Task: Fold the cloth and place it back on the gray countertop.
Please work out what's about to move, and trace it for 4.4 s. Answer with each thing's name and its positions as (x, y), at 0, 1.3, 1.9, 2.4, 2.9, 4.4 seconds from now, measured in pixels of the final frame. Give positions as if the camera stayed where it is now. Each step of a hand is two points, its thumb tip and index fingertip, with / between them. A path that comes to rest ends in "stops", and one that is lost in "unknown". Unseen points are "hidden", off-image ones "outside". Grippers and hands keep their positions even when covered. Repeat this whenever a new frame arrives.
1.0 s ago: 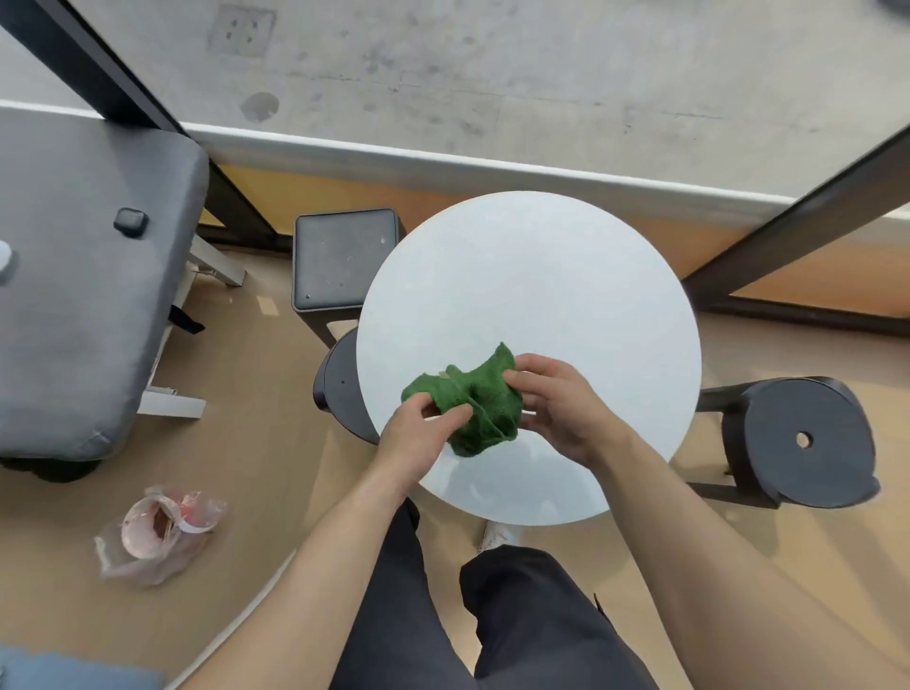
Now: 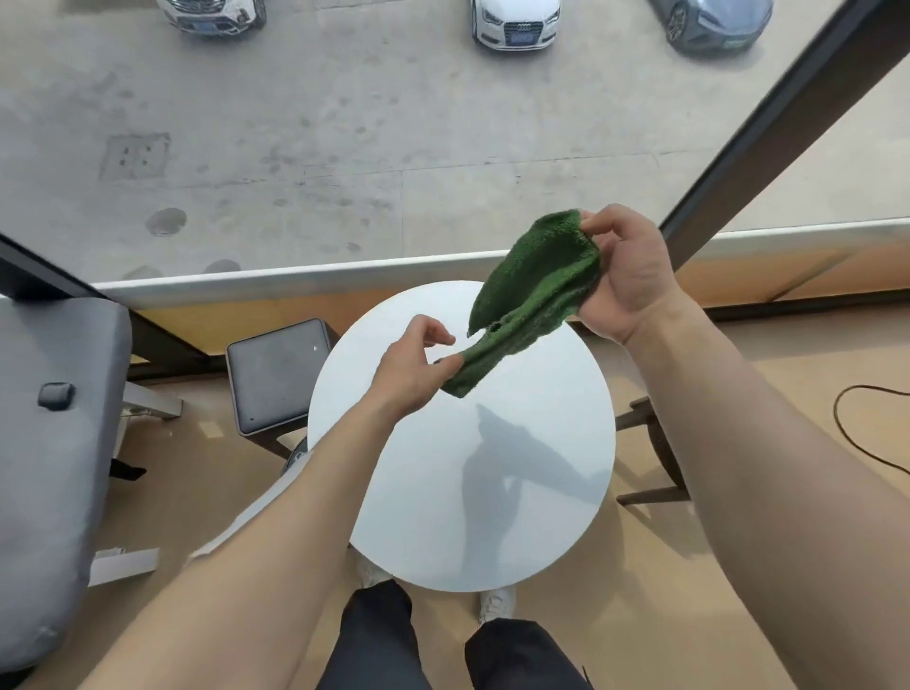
green cloth: (529, 290) (455, 402) (451, 394) (488, 386) (513, 392) (23, 563)
left hand: (460, 356)/(453, 336) (408, 467)/(410, 462) (397, 403)/(370, 389) (499, 403)/(492, 393) (514, 396)/(505, 394) outside
right hand: (572, 231)/(563, 234) (537, 454)/(526, 458) (523, 399)/(532, 390) (542, 419)/(547, 409) (554, 417)/(556, 408) (51, 534)/(48, 527)

